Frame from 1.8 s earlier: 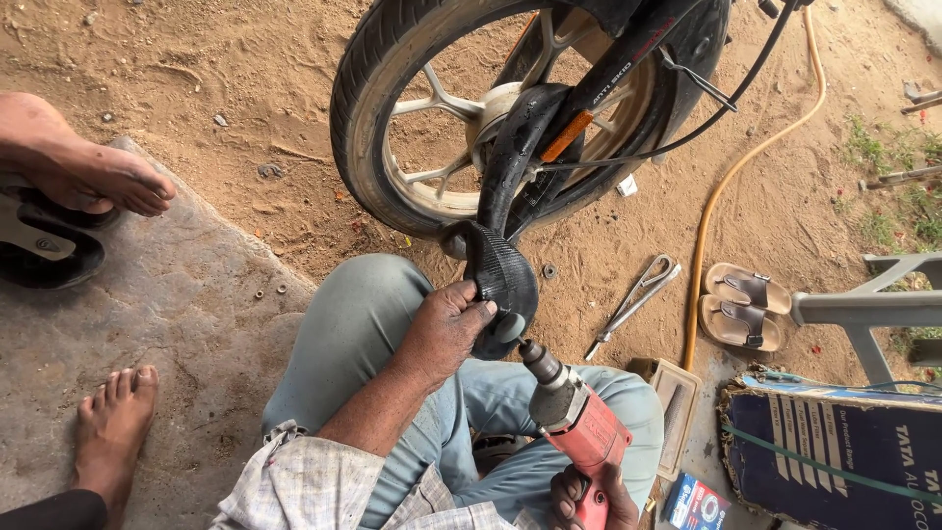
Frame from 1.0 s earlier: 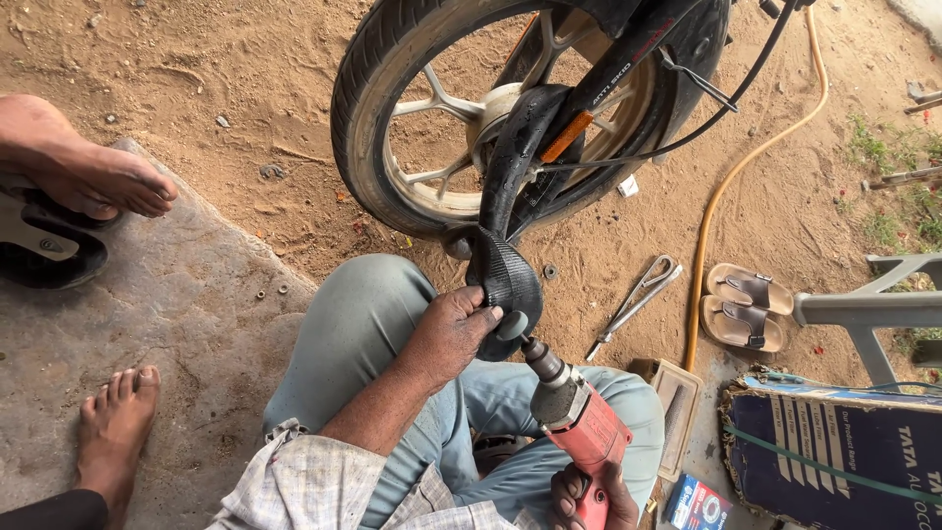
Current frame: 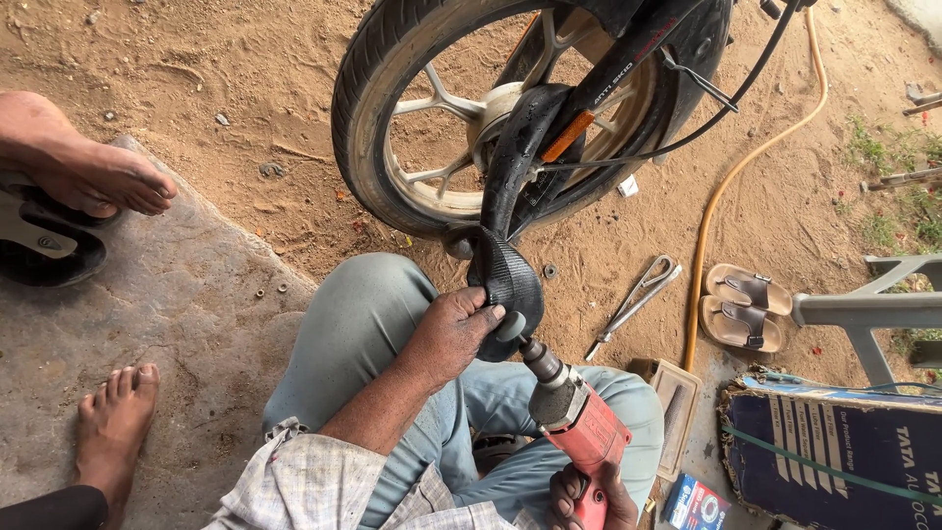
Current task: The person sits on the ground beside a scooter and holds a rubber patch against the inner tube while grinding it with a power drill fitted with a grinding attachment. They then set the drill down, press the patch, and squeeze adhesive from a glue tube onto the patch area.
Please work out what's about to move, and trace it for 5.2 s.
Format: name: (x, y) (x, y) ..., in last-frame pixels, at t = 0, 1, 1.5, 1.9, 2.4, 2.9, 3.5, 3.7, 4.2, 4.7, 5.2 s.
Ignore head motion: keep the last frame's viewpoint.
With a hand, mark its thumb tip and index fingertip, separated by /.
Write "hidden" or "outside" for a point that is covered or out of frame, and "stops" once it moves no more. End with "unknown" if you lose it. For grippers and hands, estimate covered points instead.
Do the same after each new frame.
red power drill with grinding bit: (578, 421) (578, 420) (578, 421) (579, 423) (581, 421) (583, 422) (606, 412) (607, 413) (603, 411) stops
black rubber inner tube: (502, 265) (502, 264) (501, 264) (499, 262) (501, 265) (504, 264) (523, 257) (522, 256) (518, 252) stops
left hand: (503, 311)/(509, 317) (502, 311)/(510, 316) (503, 310)/(513, 313) (500, 306)/(510, 308) (503, 309)/(514, 311) (507, 307)/(516, 310) (530, 292)/(530, 300) stops
right hand: (618, 466)/(577, 487) (619, 467)/(576, 489) (621, 468)/(576, 487) (621, 470)/(579, 490) (620, 468)/(578, 488) (623, 468)/(581, 489) (640, 454)/(598, 473) stops

